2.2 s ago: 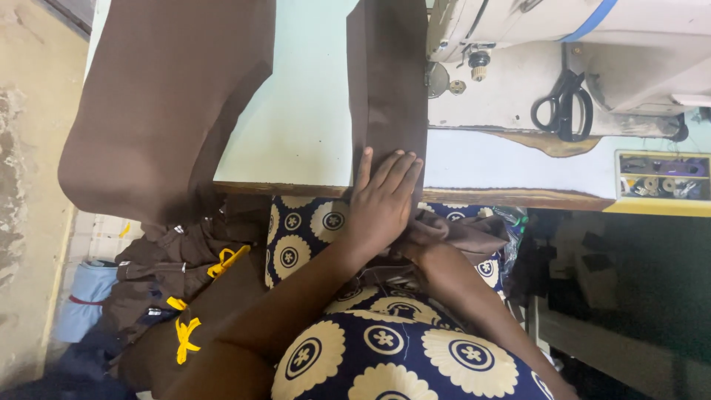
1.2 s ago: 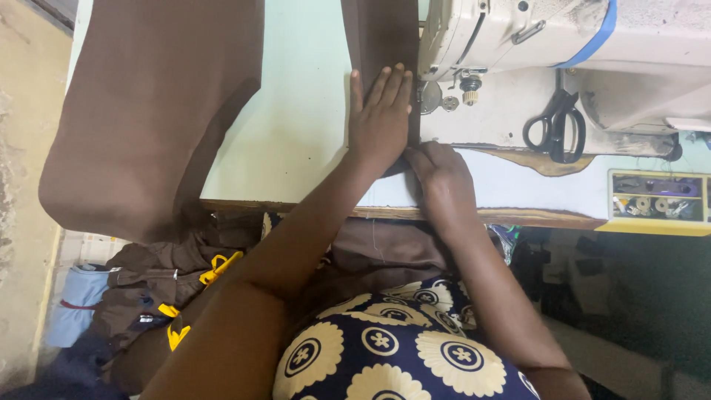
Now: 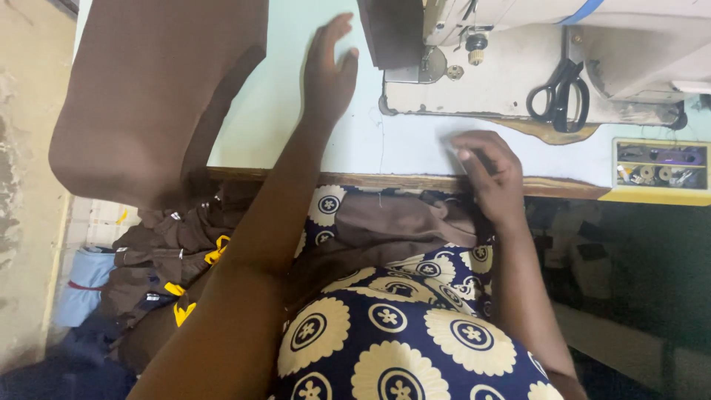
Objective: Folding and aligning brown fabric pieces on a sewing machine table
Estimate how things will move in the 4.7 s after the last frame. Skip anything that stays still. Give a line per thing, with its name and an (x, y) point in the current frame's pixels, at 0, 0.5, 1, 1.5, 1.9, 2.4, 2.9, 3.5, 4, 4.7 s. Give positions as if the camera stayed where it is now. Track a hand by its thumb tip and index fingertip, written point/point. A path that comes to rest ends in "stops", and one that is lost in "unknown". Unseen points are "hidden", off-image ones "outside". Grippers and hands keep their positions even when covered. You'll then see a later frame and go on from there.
brown fabric piece: (394, 226) (428, 246) (445, 175) (450, 175) (395, 183) (365, 79) (349, 125) (385, 163) (368, 127) (358, 165)
left hand: (349, 54)/(349, 17) (413, 271)/(438, 210) (339, 166)/(345, 177) (344, 210)/(372, 199) (271, 192)/(301, 158) outside (349, 141)/(328, 104) (385, 5)/(376, 9) (293, 14)/outside (354, 82)/(348, 54)
right hand: (461, 150)/(452, 145) (454, 236)/(451, 237) (543, 178)/(555, 153) (516, 145)/(529, 118) (470, 157)/(471, 148) (422, 263)/(403, 246) (395, 161)/(397, 165) (450, 231)/(452, 208) (401, 260)/(385, 224) (389, 225)/(377, 202)

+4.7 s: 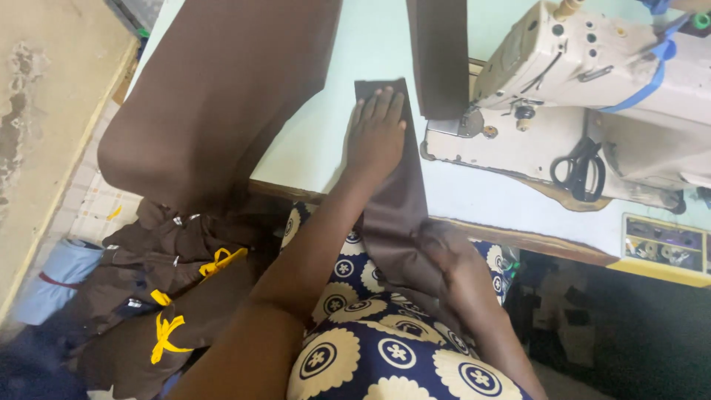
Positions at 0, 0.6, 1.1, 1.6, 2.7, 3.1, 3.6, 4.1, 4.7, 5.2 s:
brown fabric piece: (398, 200) (441, 226) (434, 223) (446, 202) (448, 186) (451, 183) (451, 196) (461, 213) (492, 244) (438, 165)
left hand: (403, 124)/(401, 98) (461, 157)/(461, 127) (461, 153)/(459, 124) (463, 158)/(460, 115) (464, 116)/(471, 79) (393, 177)/(397, 176) (418, 280)/(423, 254) (422, 308)/(434, 291) (423, 362)/(420, 367) (433, 220)/(450, 197)
right hand: (422, 262)/(413, 238) (429, 291)/(419, 271) (424, 294)/(407, 273) (442, 252)/(432, 241) (479, 161)/(467, 155) (460, 221)/(478, 227) (470, 273)/(467, 268) (476, 280)/(461, 258) (491, 342)/(479, 318) (409, 309)/(404, 308)

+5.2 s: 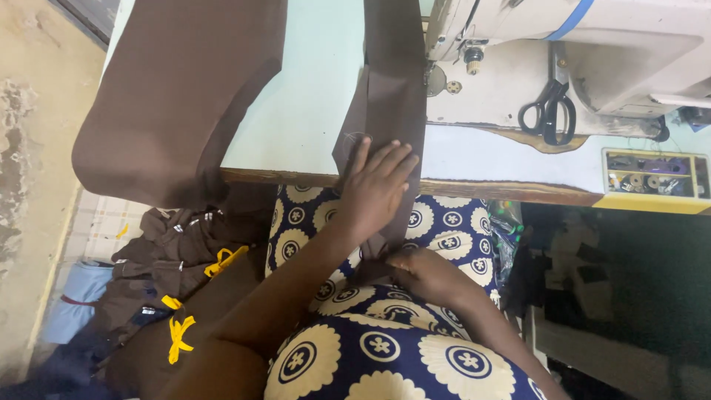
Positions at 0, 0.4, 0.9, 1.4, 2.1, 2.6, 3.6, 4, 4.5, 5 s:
brown fabric piece: (389, 122) (390, 111) (390, 83) (389, 71) (391, 16) outside stops
brown fabric piece: hidden hidden hidden hidden hidden hidden (184, 64) (198, 77) (354, 145) (363, 140)
left hand: (405, 185)/(418, 159) (407, 181)/(417, 160) (425, 155)/(417, 122) (419, 178)/(419, 149) (421, 100)/(419, 61) (413, 92)/outside (215, 84)/(215, 84) (284, 99)/(283, 101) (306, 185)/(313, 201) (315, 188)/(314, 193)
right hand: (390, 274)/(386, 274) (404, 250)/(389, 240) (416, 215)/(404, 192) (419, 208)/(412, 193) (425, 125)/(419, 111) (430, 137)/(429, 117) (430, 175)/(432, 143) (402, 194)/(402, 155) (596, 156)/(592, 148) outside

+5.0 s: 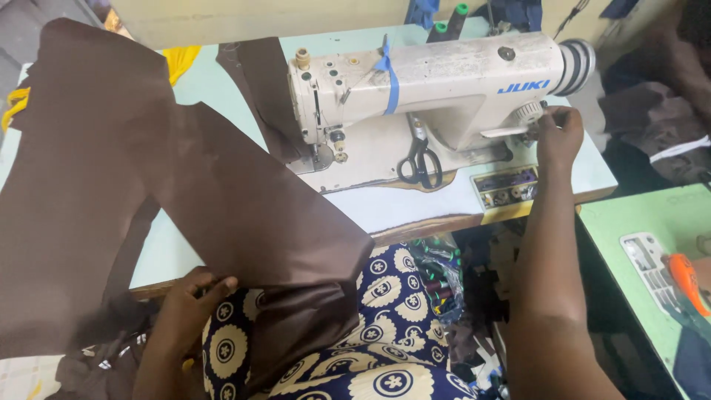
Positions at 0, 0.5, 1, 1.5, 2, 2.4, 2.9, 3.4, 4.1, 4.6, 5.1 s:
brown fabric piece: (272, 222) (276, 230) (277, 224) (287, 229) (295, 229) (282, 229) (289, 228) (142, 301) (326, 265) (265, 223) (316, 237)
brown fabric piece: hidden hidden hidden hidden hidden hidden hidden (264, 286) (255, 355) stops
left hand: (234, 280)/(236, 285) (268, 268)/(246, 291) (311, 266)/(312, 275) (318, 276)/(315, 281) (332, 309)/(330, 297) (324, 307)/(326, 285) (330, 302)/(321, 271) outside (318, 270)/(321, 256) (78, 229)/(93, 203) (228, 120)/(237, 112)
right hand: (548, 119)/(548, 111) (543, 136)/(550, 138) (312, 266)/(313, 268) (319, 271)/(317, 269) (314, 280)/(312, 292) (326, 268)/(323, 275) (318, 289)/(318, 282) (356, 313)/(369, 312) (356, 254)/(354, 247) (430, 225)/(411, 208) (401, 271)/(398, 271)

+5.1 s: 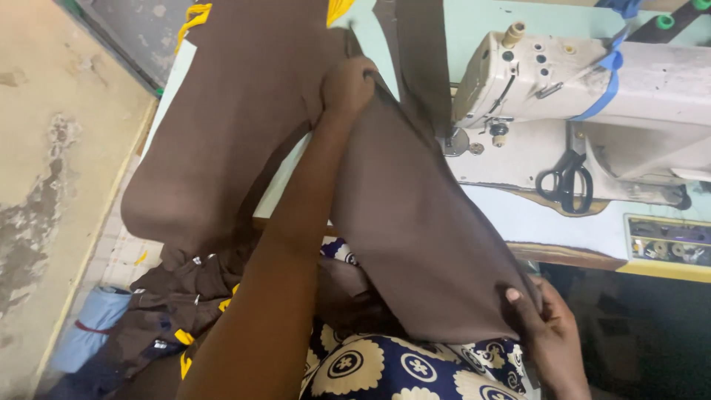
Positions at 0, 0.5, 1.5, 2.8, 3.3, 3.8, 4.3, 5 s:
brown fabric piece: (422, 222) (416, 188) (396, 242) (414, 219) (412, 167) (415, 157) (428, 185) (419, 168)
left hand: (366, 77)/(376, 70) (336, 74)/(353, 47) (425, 192)/(430, 166) (453, 157)/(439, 123) (440, 227)/(441, 195) (442, 170)/(440, 135) (422, 123)/(423, 116) (412, 240)/(431, 251)
right hand: (512, 290)/(505, 287) (470, 330)/(450, 299) (402, 330)/(408, 339) (418, 295)/(407, 277) (425, 267)/(421, 252) (434, 195)/(432, 185) (466, 205)/(456, 199) (393, 323)/(399, 317)

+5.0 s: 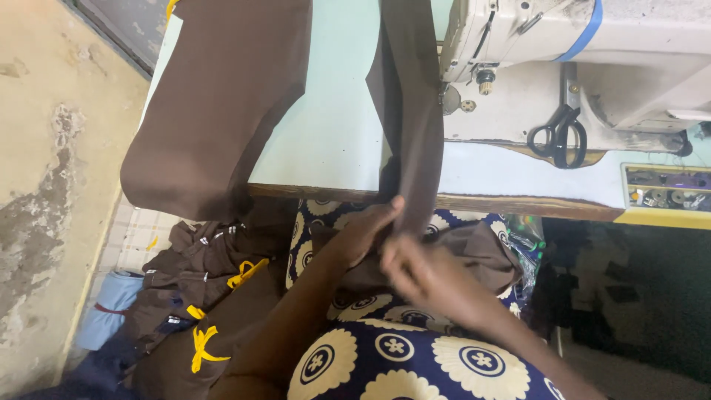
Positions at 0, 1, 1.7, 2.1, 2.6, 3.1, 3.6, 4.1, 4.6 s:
brown fabric piece: (411, 117) (424, 131) (413, 98) (415, 67) (415, 24) (431, 5) (419, 64) stops
brown fabric piece: (472, 253) (472, 253) (472, 253) (472, 253) (472, 253) (472, 253) (472, 253) (433, 266) (452, 226)
left hand: (408, 192)/(428, 205) (419, 159)/(412, 138) (430, 188)/(438, 161) (429, 145)/(428, 117) (428, 85)/(427, 56) (415, 6)/outside (406, 131)/(413, 112) (431, 265)/(436, 249) (406, 168)/(408, 174)
right hand: (390, 272)/(396, 266) (439, 262)/(437, 239) (432, 263)/(419, 248) (425, 214)/(423, 210) (435, 144)/(433, 138) (437, 124)/(431, 115) (453, 182)/(449, 173) (449, 250)/(446, 236) (568, 194)/(568, 180)

